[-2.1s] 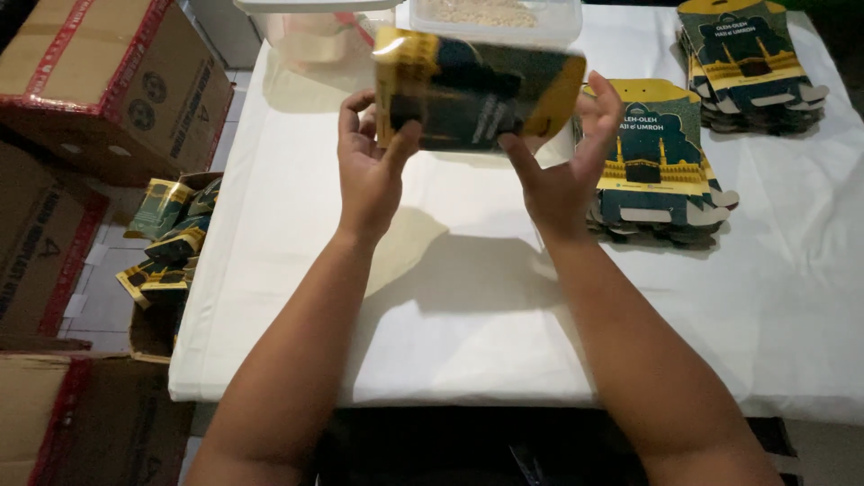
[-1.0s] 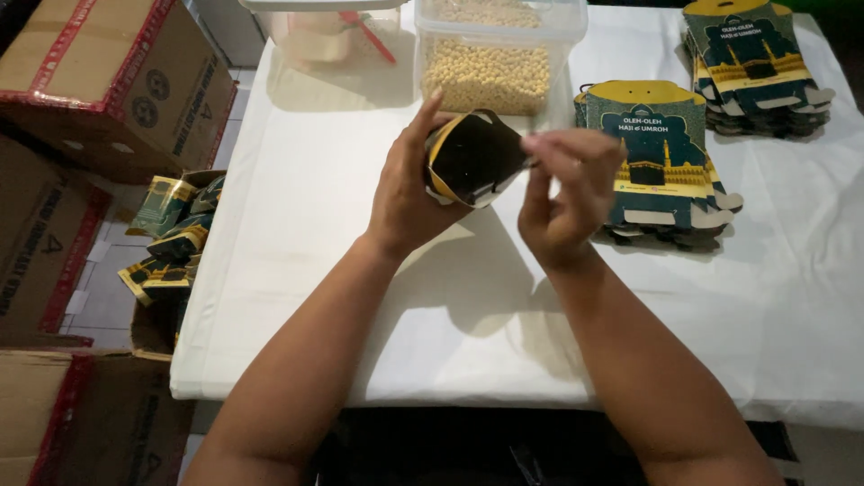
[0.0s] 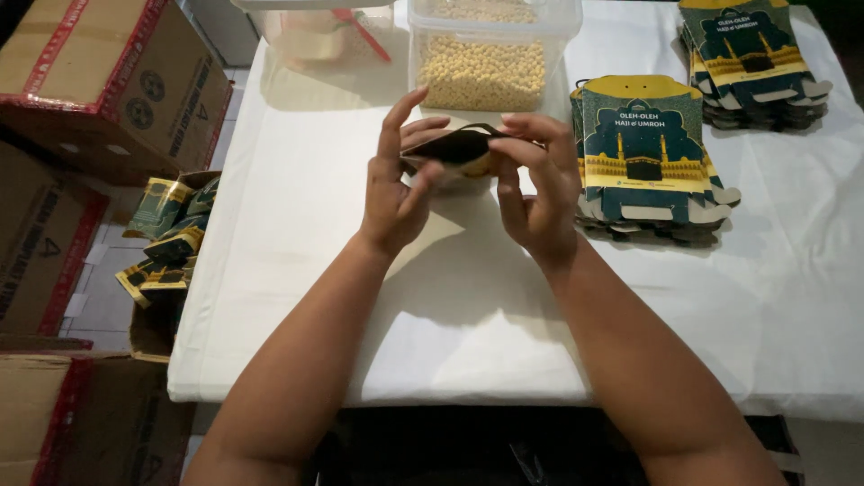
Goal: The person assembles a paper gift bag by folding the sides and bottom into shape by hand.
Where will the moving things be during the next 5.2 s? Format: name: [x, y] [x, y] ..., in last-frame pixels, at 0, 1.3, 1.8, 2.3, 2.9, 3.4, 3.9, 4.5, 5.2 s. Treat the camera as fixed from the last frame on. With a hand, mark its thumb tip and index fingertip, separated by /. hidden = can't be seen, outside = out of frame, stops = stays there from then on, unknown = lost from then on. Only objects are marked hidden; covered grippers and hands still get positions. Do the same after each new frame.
green and yellow paper gift bag: [459, 155] [450, 162] [460, 164] [438, 155] [61, 243] [132, 328] [95, 401] hidden hidden
left hand: [435, 168]/[421, 95] [433, 144]/[416, 162] [406, 134]/[416, 170] [448, 185]/[388, 102] [67, 248]/[43, 235] [129, 298]/[148, 302] [361, 146]/[346, 130] [468, 165]/[462, 153] [466, 166]/[464, 153]
right hand: [506, 165]/[494, 144] [455, 172]/[460, 137] [507, 149]/[497, 150] [456, 179]/[465, 130] [448, 191]/[439, 189] [448, 197]/[440, 191] [447, 197]/[442, 189] [608, 188]/[665, 142] [682, 137]/[668, 109]

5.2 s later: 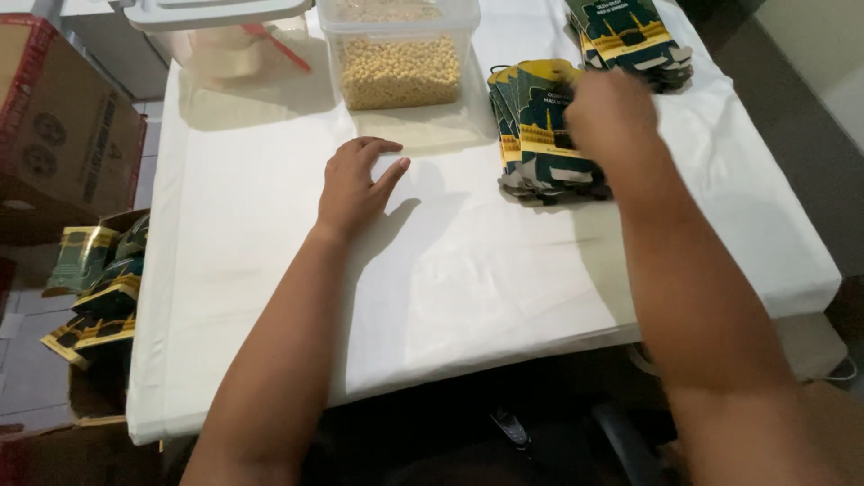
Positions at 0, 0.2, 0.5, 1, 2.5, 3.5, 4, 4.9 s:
green and yellow paper gift bag: [560, 121] [561, 22] [392, 165] [397, 138] [401, 147] [398, 135] [409, 137] [410, 136]
left hand: [404, 162]/[400, 150] [394, 148]/[396, 145] [319, 129]/[374, 139] [374, 146]/[357, 121] [381, 155]/[383, 138] [404, 166]/[411, 130] [411, 178]/[388, 135] [400, 183]/[368, 145]
right hand: [587, 109]/[572, 86] [600, 46]/[606, 15] [417, 144]/[425, 135] [437, 148]/[431, 106] [441, 154]/[438, 132] [424, 187]/[432, 144] [421, 169]/[423, 158] [432, 199]/[435, 151]

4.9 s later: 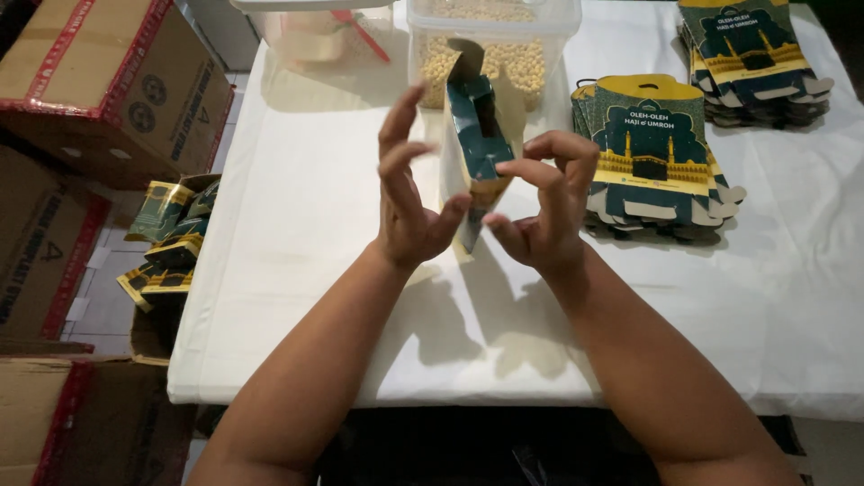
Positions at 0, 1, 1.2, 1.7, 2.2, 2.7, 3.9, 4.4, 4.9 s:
green and yellow paper gift bag: [481, 146] [503, 148] [503, 150] [490, 151] [484, 150] [476, 141] [488, 147] [488, 146] [481, 146]
left hand: [461, 195]/[434, 150] [506, 198]/[498, 156] [503, 215]/[501, 170] [490, 195]/[490, 183] [493, 195]/[487, 186] [475, 169]/[443, 132] [483, 185]/[473, 148] [483, 172]/[474, 154] [465, 166]/[481, 147]
right hand: [493, 218]/[504, 165] [526, 155]/[513, 142] [500, 211]/[504, 175] [502, 191]/[518, 177] [500, 193]/[491, 175] [470, 235]/[474, 164] [483, 154]/[495, 161] [489, 153]/[501, 171] [528, 148]/[497, 115]

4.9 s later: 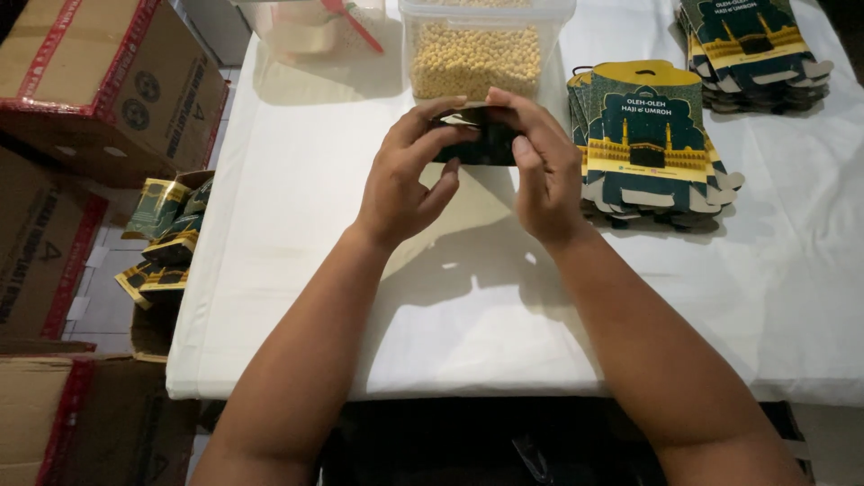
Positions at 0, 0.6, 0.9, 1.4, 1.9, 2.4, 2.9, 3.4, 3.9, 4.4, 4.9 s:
green and yellow paper gift bag: [475, 136] [459, 138] [458, 138] [464, 110] [465, 110] [456, 121] [474, 145] [484, 156] [482, 153] [479, 117] [473, 145]
left hand: [459, 157]/[476, 138] [465, 166]/[479, 142] [468, 160]/[470, 157] [432, 132]/[420, 109] [425, 131]/[414, 126] [418, 128]/[382, 88] [501, 236]/[468, 130] [490, 203]/[467, 166] [488, 199]/[457, 161] [491, 180]/[470, 125] [454, 162]/[440, 122]
right hand: [523, 138]/[490, 104] [485, 147]/[478, 128] [486, 152]/[472, 117] [511, 133]/[515, 103] [508, 138]/[518, 109] [468, 170]/[513, 129] [514, 214]/[493, 143] [503, 183]/[515, 115] [500, 164]/[508, 108] [476, 179]/[527, 89] [499, 170]/[523, 108]

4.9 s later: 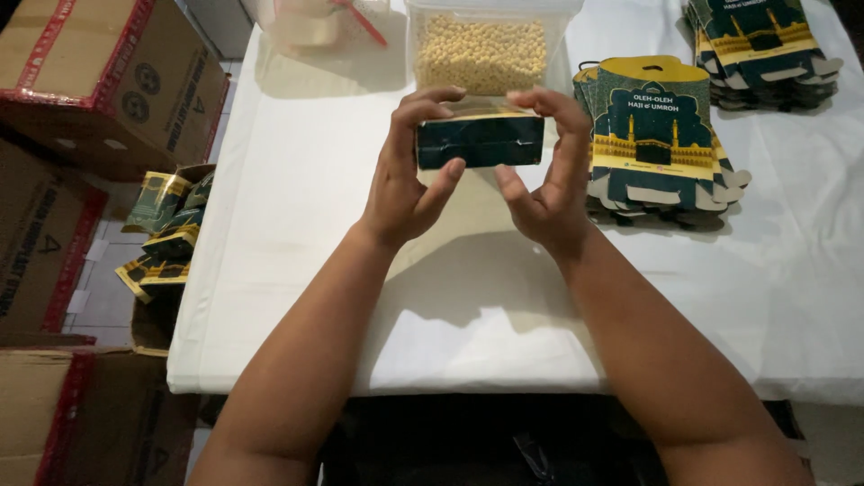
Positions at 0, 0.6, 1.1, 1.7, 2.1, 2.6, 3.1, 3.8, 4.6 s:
green and yellow paper gift bag: [479, 139] [483, 143] [479, 130] [466, 82] [468, 130] [462, 145] [458, 149] [463, 151] [461, 162]
left hand: [460, 156]/[446, 116] [473, 190]/[454, 137] [468, 146]/[452, 99] [431, 115]/[374, 65] [480, 166]/[426, 62] [463, 147]/[422, 66] [425, 131]/[435, 85] [425, 138]/[441, 102] [445, 130]/[419, 151]
right hand: [505, 165]/[530, 102] [493, 180]/[520, 134] [494, 153]/[558, 102] [521, 115]/[576, 62] [512, 132]/[544, 73] [503, 143]/[502, 106] [491, 148]/[504, 114] [506, 142]/[501, 128] [492, 170]/[492, 132]

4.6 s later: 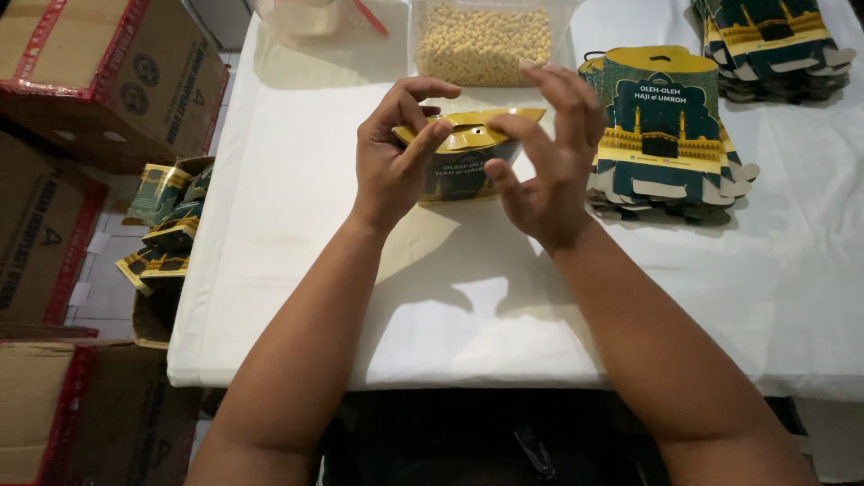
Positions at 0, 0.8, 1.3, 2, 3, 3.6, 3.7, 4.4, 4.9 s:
green and yellow paper gift bag: [463, 154] [463, 162] [465, 157] [180, 160] hidden hidden hidden hidden hidden
green and yellow paper gift bag: [660, 124] [660, 124] [660, 124] [660, 124] [660, 124] [660, 126] [658, 131] [621, 11] [467, 115]
left hand: [447, 120]/[421, 142] [417, 123]/[417, 105] [444, 144]/[431, 113] [163, 186]/[99, 173] [393, 126]/[377, 99] [469, 166]/[471, 140] [470, 169]/[471, 143] [426, 100]/[465, 101] [429, 111]/[436, 96]
right hand: [494, 162]/[495, 123] [502, 165]/[491, 151] [516, 134]/[518, 127] [456, 194]/[433, 169] [460, 178]/[449, 178] [584, 129]/[650, 95] [592, 146]/[653, 117] [692, 66]/[694, 26] [545, 99]/[564, 39]

